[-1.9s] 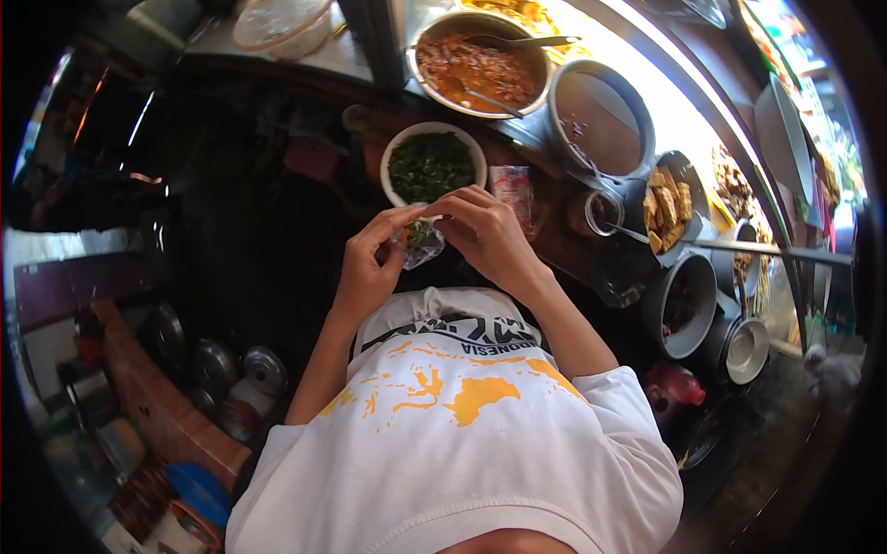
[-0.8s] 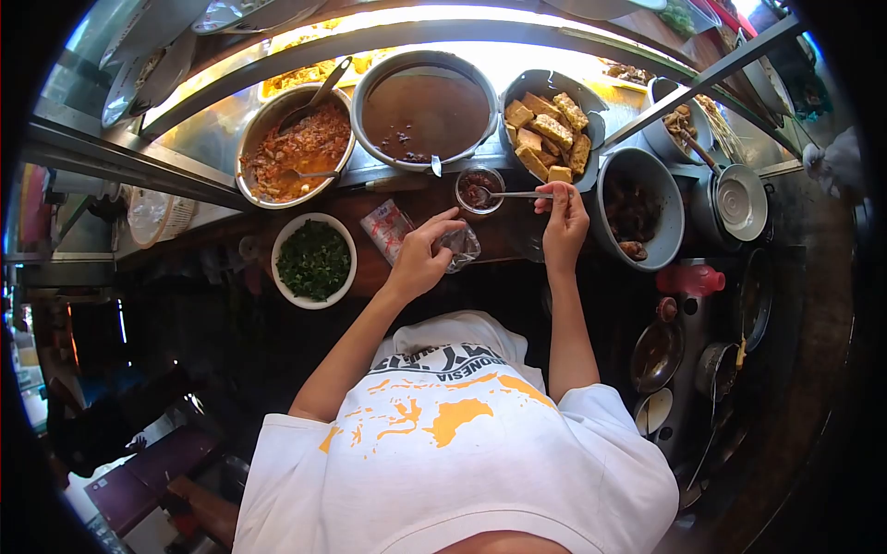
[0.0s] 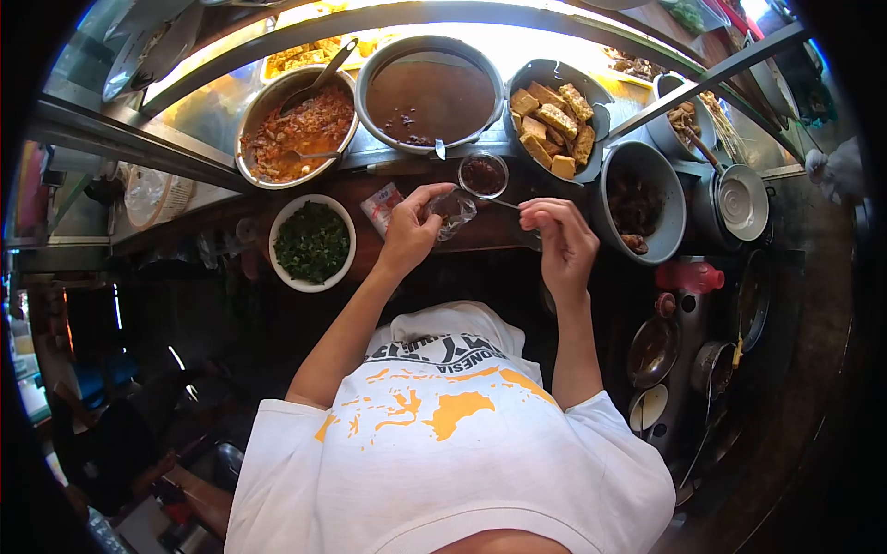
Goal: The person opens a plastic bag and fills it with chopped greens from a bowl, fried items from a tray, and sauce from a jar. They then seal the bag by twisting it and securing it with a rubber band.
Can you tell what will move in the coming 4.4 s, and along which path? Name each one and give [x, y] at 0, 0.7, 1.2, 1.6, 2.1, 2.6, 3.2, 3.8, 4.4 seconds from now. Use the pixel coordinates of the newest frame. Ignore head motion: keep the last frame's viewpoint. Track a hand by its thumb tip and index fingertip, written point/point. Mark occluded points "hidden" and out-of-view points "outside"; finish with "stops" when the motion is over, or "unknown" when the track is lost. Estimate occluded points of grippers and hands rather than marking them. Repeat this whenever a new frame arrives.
clear plastic bag: [453, 213] [197, 276] [127, 184] hidden hidden hidden hidden hidden hidden
clear plastic bag: hidden hidden hidden hidden hidden hidden [395, 223] [427, 234] [391, 251]
left hand: [436, 219]/[452, 188] [176, 270]/[177, 230] [108, 179]/[105, 165] [119, 179]/[116, 171] [401, 256]/[395, 236] [390, 236]/[389, 220] [395, 238]/[391, 224] [392, 240]/[399, 212] [368, 186]/[373, 230]
right hand: [545, 208]/[537, 211] [509, 174]/[511, 157] [458, 192]/[455, 178] [434, 201]/[428, 188] [426, 248]/[424, 242] [413, 249]/[397, 234] [408, 236]/[411, 231] [452, 192]/[450, 184] [375, 219]/[400, 232]

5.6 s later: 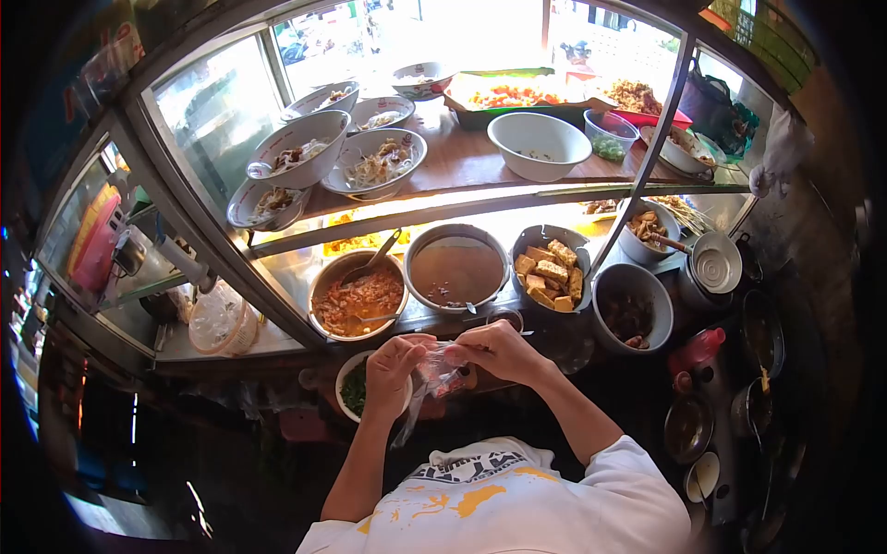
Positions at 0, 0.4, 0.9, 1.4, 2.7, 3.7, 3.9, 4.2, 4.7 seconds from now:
clear plastic bag: [431, 379] [444, 405] [465, 388] [508, 244] [473, 62] [481, 87] stops
left hand: [426, 341]/[419, 359] [437, 358]/[436, 358] [437, 358]/[448, 355] [448, 231]/[441, 237] [473, 27]/[482, 31] [485, 64]/[490, 67] stops
right hand: [454, 351]/[453, 347] [462, 352]/[457, 355] [521, 352]/[513, 357] [551, 244]/[546, 215] [542, 103]/[540, 99] [544, 85]/[529, 84] [547, 79]/[537, 80] [531, 93]/[518, 90] [545, 80]/[533, 80]

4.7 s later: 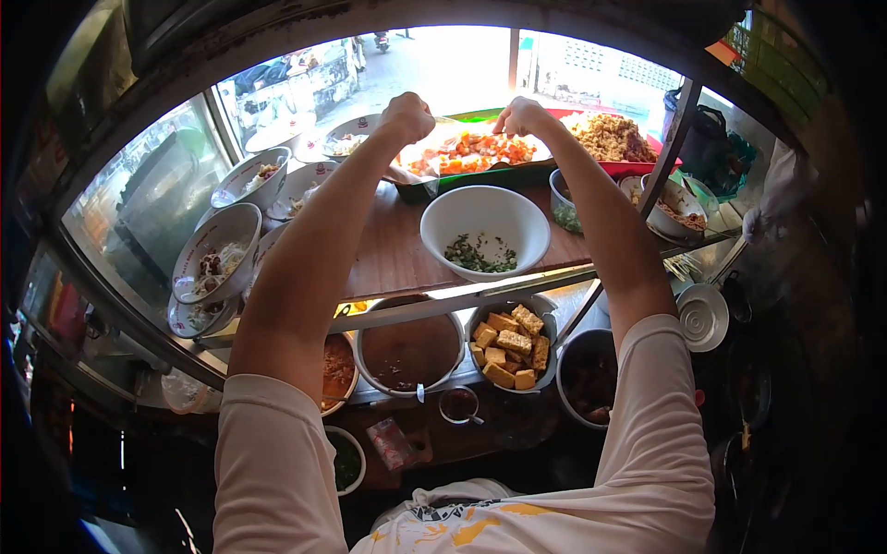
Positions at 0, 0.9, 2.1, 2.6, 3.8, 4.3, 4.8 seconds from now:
clear plastic bag: [420, 152] [429, 154] [286, 498] [328, 513] [349, 503] [441, 455] [445, 445]
metal serving spoon: [482, 136] [474, 108] hidden hidden hidden hidden hidden
left hand: [425, 121]/[429, 127] [427, 121]/[436, 122] [273, 500]/[279, 481] [316, 514]/[322, 495] [347, 507]/[345, 485] [429, 459]/[442, 443] [431, 452]/[443, 434]
right hand: [507, 131]/[493, 131] [502, 101]/[483, 102] [335, 454]/[331, 452] [334, 455]/[332, 450] [355, 503]/[345, 495] [467, 412]/[466, 405] [493, 400]/[485, 399]

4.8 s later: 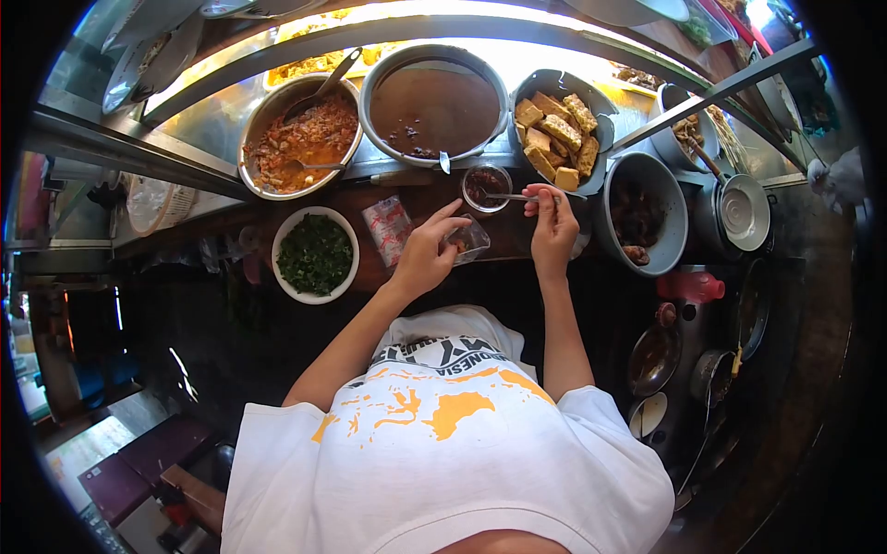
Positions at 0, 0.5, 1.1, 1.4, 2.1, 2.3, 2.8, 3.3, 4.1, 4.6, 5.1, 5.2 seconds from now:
clear plastic bag: [467, 241] [454, 230] [430, 239] [208, 289] [143, 186] hidden hidden hidden hidden hidden hidden hidden
clear plastic bag: hidden hidden hidden hidden hidden hidden hidden hidden [412, 249] [421, 265] [401, 263] [405, 263]
left hand: [448, 248]/[467, 224] [439, 237]/[451, 209] [414, 246]/[426, 207] [185, 301]/[182, 253] [118, 171]/[119, 162] [136, 182]/[136, 174] [396, 271]/[394, 254] [395, 257]/[393, 242] [399, 250]/[401, 238] [380, 231]/[384, 207] [376, 203]/[379, 239] [381, 194]/[386, 237]
right hand: [544, 190]/[531, 188] [581, 201]/[566, 196] [537, 210]/[527, 203] [513, 192]/[520, 168] [452, 234]/[445, 216] [438, 235]/[433, 227] [423, 275]/[420, 267] [418, 266]/[405, 252] [426, 246]/[428, 243] [438, 228]/[436, 225] [390, 243]/[417, 257] [364, 267]/[393, 274]

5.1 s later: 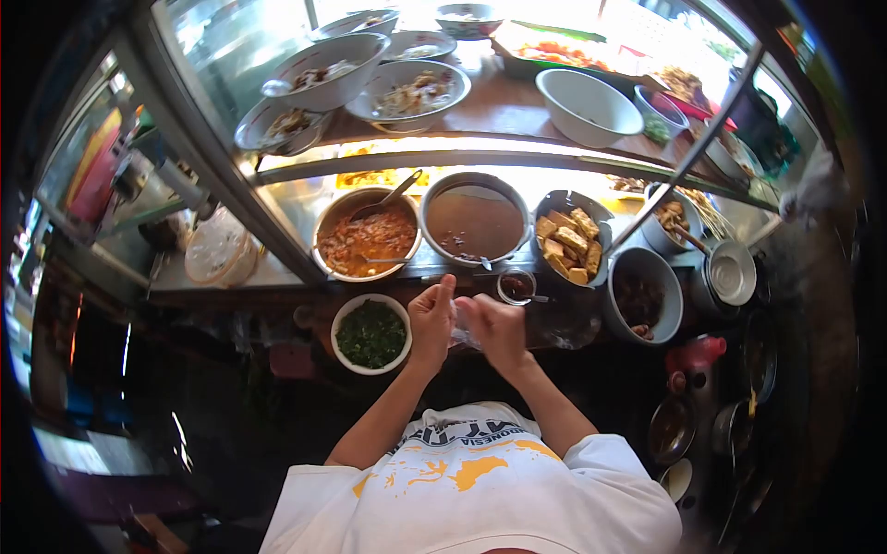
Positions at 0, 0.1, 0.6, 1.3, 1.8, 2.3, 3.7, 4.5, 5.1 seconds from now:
clear plastic bag: [462, 324] [465, 323] [481, 320] [507, 314] [468, 334] [530, 249] [528, 9] [530, 23] [531, 38]
metal serving spoon: hidden hidden hidden hidden hidden hidden [568, 55] [555, 48] [589, 21]
left hand: [445, 279]/[444, 307] [446, 275]/[447, 308] [428, 279]/[454, 265] [484, 260]/[471, 278] [483, 298]/[485, 309] [478, 236]/[463, 231] outside outside/[542, 0] [537, 14]/[536, 20]
right hand: [456, 306]/[473, 319] [438, 318]/[457, 329] [453, 283]/[468, 296] [497, 293]/[501, 290] [537, 257]/[516, 258] [547, 208]/[544, 220] [583, 68]/[582, 67] [578, 53]/[563, 54] [602, 18]/[593, 17]

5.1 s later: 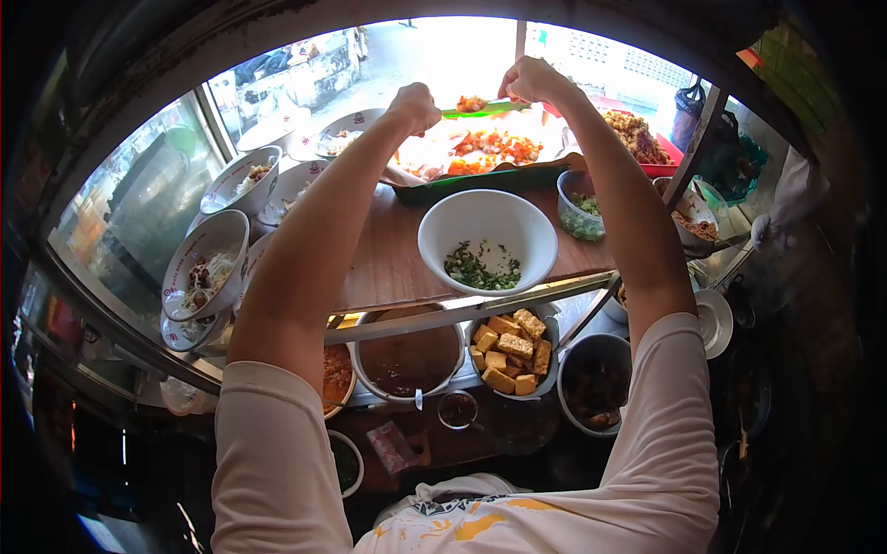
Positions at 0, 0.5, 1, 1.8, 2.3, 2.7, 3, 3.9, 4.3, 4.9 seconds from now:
clear plastic bag: [427, 147] [427, 145] [338, 375] [343, 525] [340, 508] [335, 507] [338, 506] [441, 453] [436, 451] [423, 449]
metal serving spoon: [495, 102] [512, 93] hidden hidden hidden hidden hidden hidden hidden hidden
left hand: [430, 114]/[430, 121] [420, 89]/[431, 85] [260, 370]/[281, 356] [329, 522]/[337, 509] [325, 506]/[329, 491] [326, 504]/[326, 487] [330, 505]/[336, 490] [427, 454]/[443, 439] [420, 450]/[434, 435] [408, 450]/[420, 433]
right hand: [510, 94]/[499, 95] [519, 87]/[514, 90] [497, 140]/[477, 122] [330, 462]/[328, 456] [330, 462]/[329, 457] [339, 498]/[330, 493] [346, 495]/[336, 484] [488, 411]/[482, 413] [512, 410]/[504, 410] [492, 434]/[486, 434]

